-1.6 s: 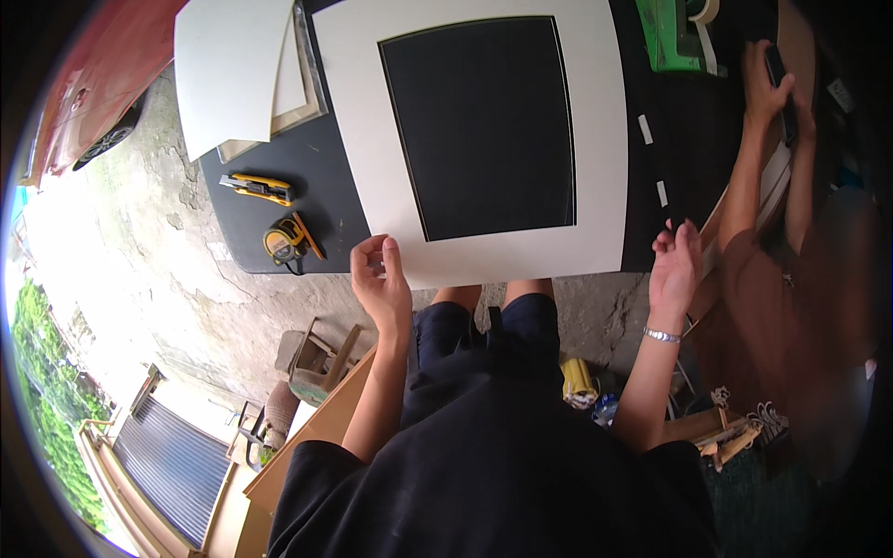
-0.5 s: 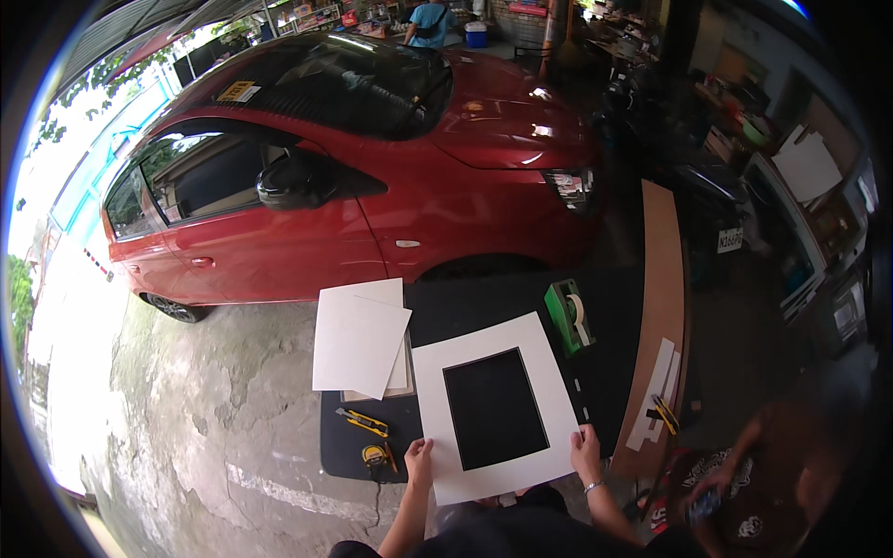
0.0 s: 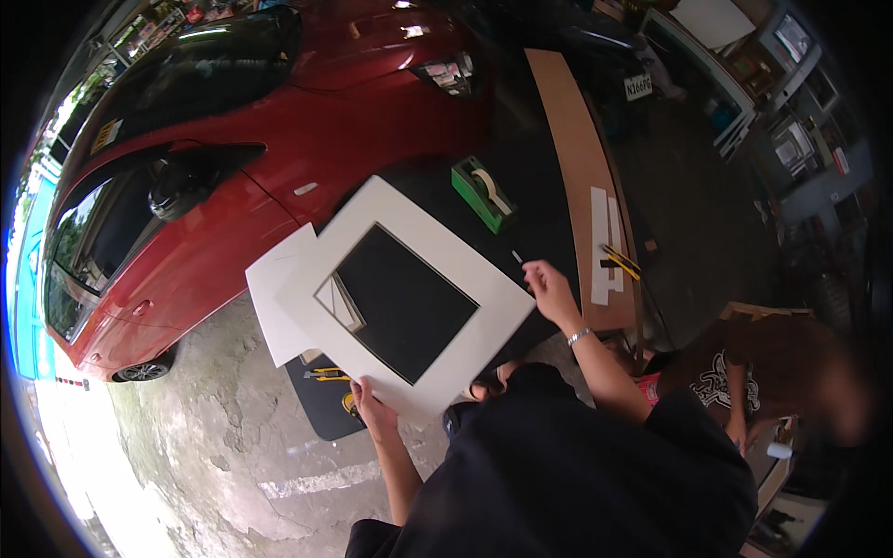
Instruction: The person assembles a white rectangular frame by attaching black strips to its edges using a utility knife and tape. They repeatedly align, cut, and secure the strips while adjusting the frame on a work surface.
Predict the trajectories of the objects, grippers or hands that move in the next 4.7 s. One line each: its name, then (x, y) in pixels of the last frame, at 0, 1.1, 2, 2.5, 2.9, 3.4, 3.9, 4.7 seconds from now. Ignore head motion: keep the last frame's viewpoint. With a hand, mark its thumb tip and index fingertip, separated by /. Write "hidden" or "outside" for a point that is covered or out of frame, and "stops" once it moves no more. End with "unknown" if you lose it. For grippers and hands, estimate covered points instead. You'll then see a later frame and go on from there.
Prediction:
white rectangular mat frame: (396, 300) (413, 321) (465, 313) (465, 313) (465, 313) (450, 328) stops
long black strip with tape tabs: (513, 261) (522, 272) (541, 259) (552, 292) (550, 313) (491, 321) (467, 309) (500, 309)
left hand: (364, 378)/(363, 373) (404, 392)/(402, 387) (476, 380)/(469, 383) (506, 298)/(496, 292) (549, 308)/(541, 307) (487, 316)/(484, 319) (460, 303)/(460, 305) (506, 307)/(508, 312)
right hand: (530, 274)/(528, 270) (548, 299)/(555, 290) (573, 290)/(570, 292) (583, 267)/(583, 272) (556, 266)/(558, 275) (552, 347)/(556, 350) (546, 350)/(541, 349) (548, 357)/(543, 351)

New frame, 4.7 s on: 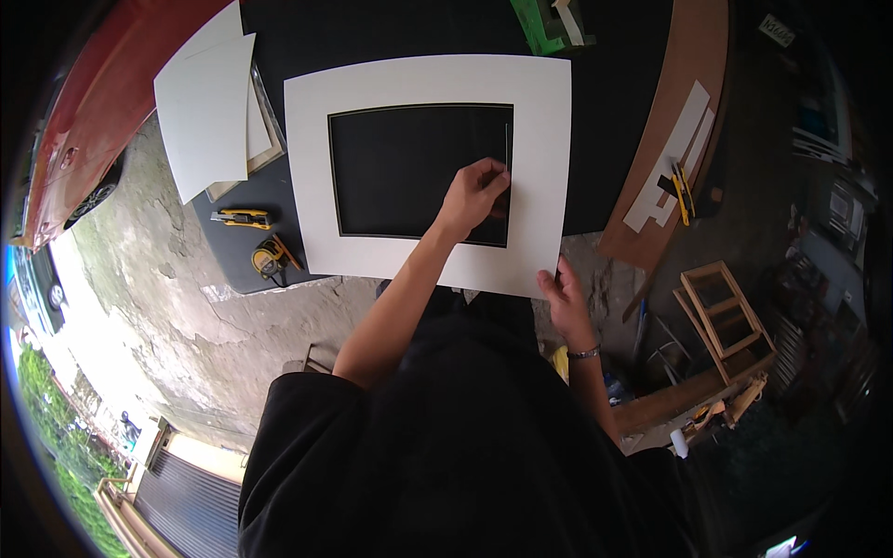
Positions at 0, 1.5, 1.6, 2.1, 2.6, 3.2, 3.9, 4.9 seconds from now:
white rectangular mat frame: (423, 172) (377, 100) (303, 64) (281, 81) (320, 89) (507, 159) (562, 180) (503, 167)
long black strip with tape tabs: (500, 174) (509, 184) (509, 184) (504, 187) (524, 191) (474, 160) stops
left hand: (509, 174)/(510, 178) (153, 76)/(150, 73) (74, 111)/(75, 104) (73, 145)/(70, 152) (109, 115)/(105, 120) (229, 255)/(244, 230) (497, 324)/(533, 319) (496, 268)/(525, 251)
right hand: (540, 270)/(536, 254) (558, 217)/(563, 217) (512, 224)/(535, 225) (505, 236)/(525, 236) (510, 245)/(514, 243) (691, 223)/(642, 210) (679, 232)/(692, 193) (673, 195)/(686, 185)

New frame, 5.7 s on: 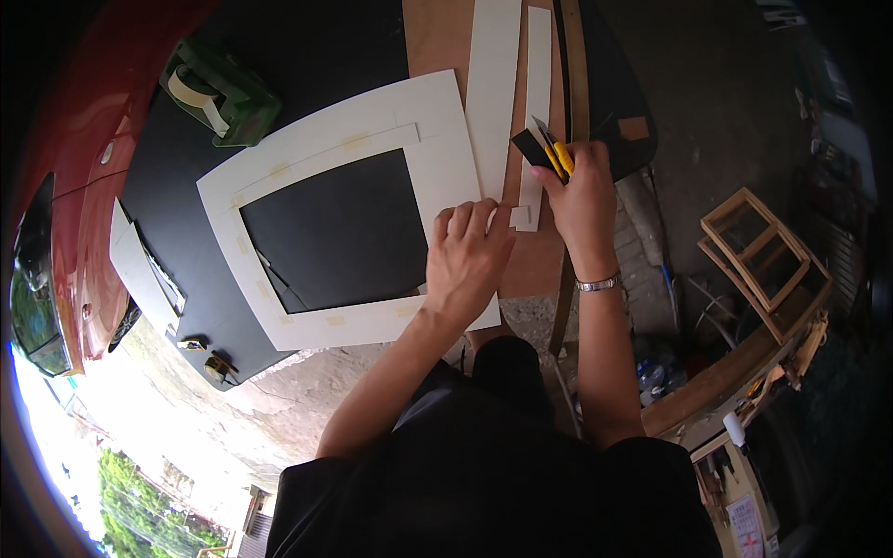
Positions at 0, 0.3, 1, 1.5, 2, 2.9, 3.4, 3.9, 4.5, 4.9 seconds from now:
white rectangular mat frame: (339, 230) (339, 230) (339, 230) (339, 230) (348, 229) (342, 242) (408, 232) (586, 210) (469, 99) (391, 94)
yellow utility knife: (555, 151) (592, 151) (538, 223) (579, 238) (508, 130) (590, 177) (613, 238) (785, 294) (725, 163) (625, 132)
green tape dispenser: (219, 95) (219, 95) (219, 95) (219, 95) (219, 95) (219, 95) (219, 95) (222, 99) (141, 201) (164, 261)
short black strip offcut: (532, 149) (554, 146) (498, 188) (191, 313) (193, 305) (193, 305) (193, 305) (193, 305) hidden hidden
short white strip offcut: (518, 216) (521, 220) (448, 235) (182, 325) (185, 306) (185, 306) (185, 306) (185, 306) hidden hidden
wide white mat strip: (493, 91) (493, 91) (493, 91) (493, 91) (491, 70) (575, 25) stops
left hand: (503, 241)/(504, 214) (512, 227)/(513, 208) (424, 223)/(437, 210) (188, 310)/(183, 313) (422, 339)/(415, 286) (429, 362)/(417, 309) (471, 349)/(445, 291) (279, 90)/(220, 124) (146, 235)/(140, 243) (183, 284)/(173, 304)
right hand: (541, 168)/(566, 151) (558, 166)/(579, 160) (494, 213)/(512, 197) (559, 224)/(568, 224) (481, 135)/(524, 140) (554, 133)/(560, 145) (588, 237)/(588, 228) (769, 292)/(764, 258) (699, 156)/(688, 124) (600, 123)/(608, 125)

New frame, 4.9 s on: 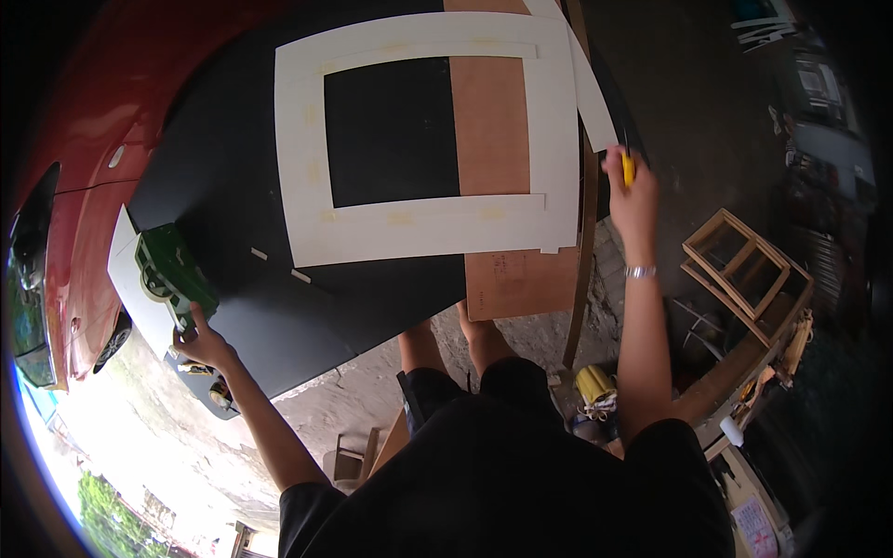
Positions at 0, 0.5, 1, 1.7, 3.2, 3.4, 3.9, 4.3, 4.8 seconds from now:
white rectangular mat frame: (426, 128) (426, 128) (424, 126) (417, 133) (407, 133) (401, 127) (392, 120) (399, 118) (421, 136)
yellow utility knife: (628, 166) (594, 300) (616, 299) (612, 317) outside outside outside (521, 0) (495, 21)
long brownish metal ruler: (589, 188) (586, 187) (609, 172) (590, 178) hidden hidden hidden (596, 172) (596, 172)
left hand: (194, 303)/(180, 324) (427, 270)/(419, 225) (441, 258)/(449, 199) (437, 263)/(436, 194) (327, 116)/(304, 83) (331, 112)/(303, 80) (330, 116)/(298, 83) (328, 115)/(296, 80) (307, 188)/(282, 182)
right hand: (607, 159)/(611, 160) (571, 298)/(590, 297) (602, 296)/(618, 290) (597, 306)/(615, 299) (461, 72)/(457, 48) (373, 74)/(368, 59) (447, 7)/outside (530, 12)/outside (493, 32)/(494, 13)

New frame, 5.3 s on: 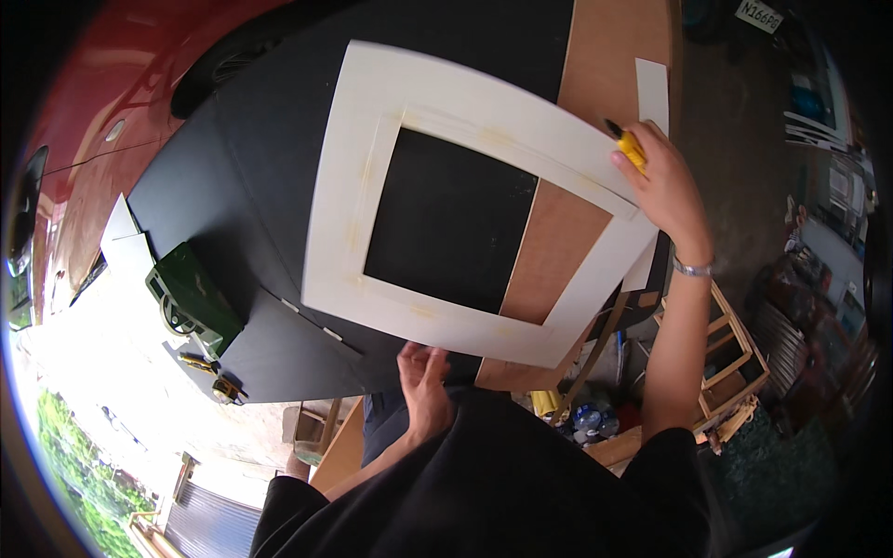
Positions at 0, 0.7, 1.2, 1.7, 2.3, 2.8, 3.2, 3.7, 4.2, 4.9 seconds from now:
white rectangular mat frame: (481, 223) (481, 187) (476, 186) (471, 189) (544, 320) hidden (445, 40) (393, 186) (474, 198) (586, 235)
yellow utility knife: (629, 148) (577, 287) (565, 288) (595, 301) (725, 302) (689, 295) (646, 311) (679, 359) (699, 326) hidden
left hand: (432, 347)/(423, 336) (509, 263)/(525, 215) (551, 275)/(578, 212) (472, 353)/(488, 301) (493, 476)/(575, 415) unknown
right hand: (617, 145)/(630, 135) (566, 295)/(584, 271) (557, 296)/(577, 263) (583, 305)/(587, 295) (748, 285)/(740, 263) (713, 268)/(699, 248) (686, 280)/(660, 259) (707, 324)/(688, 319) (688, 303)/(691, 285) (832, 145)/(833, 122)

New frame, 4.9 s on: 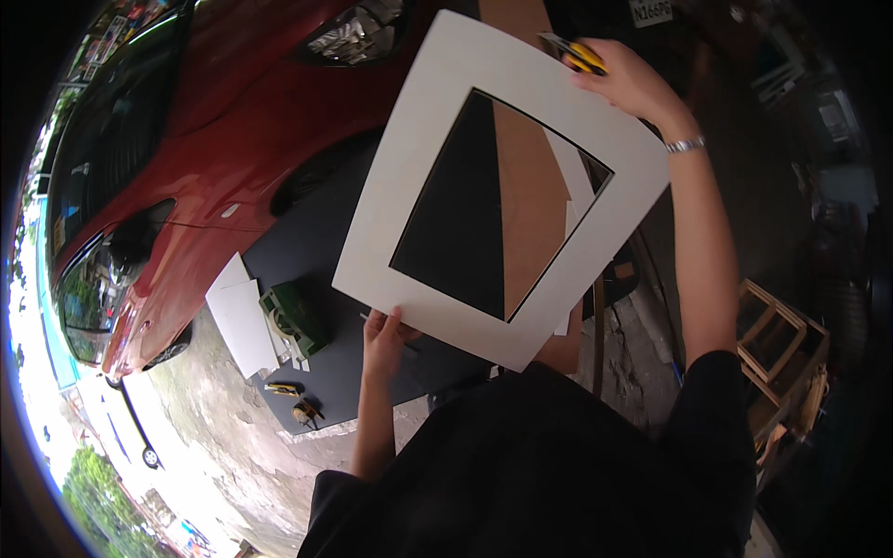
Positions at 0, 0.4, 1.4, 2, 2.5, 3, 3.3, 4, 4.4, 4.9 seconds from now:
white rectangular mat frame: (495, 202) (497, 210) (469, 210) (477, 230) stops
yellow utility knife: (578, 56) (536, 51) (640, 207) (592, 271) (528, 294) (550, 296) (546, 247) (338, 276) (357, 265) (357, 265)
left hand: (395, 307)/(401, 300) (414, 327)/(421, 321) (322, 270)/(333, 245) (376, 261)/(385, 245) (519, 291)/(520, 277) (517, 293)/(518, 279) (520, 297)/(513, 276) (331, 274)/(319, 272) (509, 326)/(511, 294) (517, 326)/(520, 294)
right hand: (570, 78)/(575, 66) (535, 68)/(541, 54) (614, 215)/(616, 202) (577, 280)/(590, 269) (527, 310)/(544, 283) (547, 308)/(568, 288) (542, 262)/(563, 238) (536, 293)/(538, 284) stops

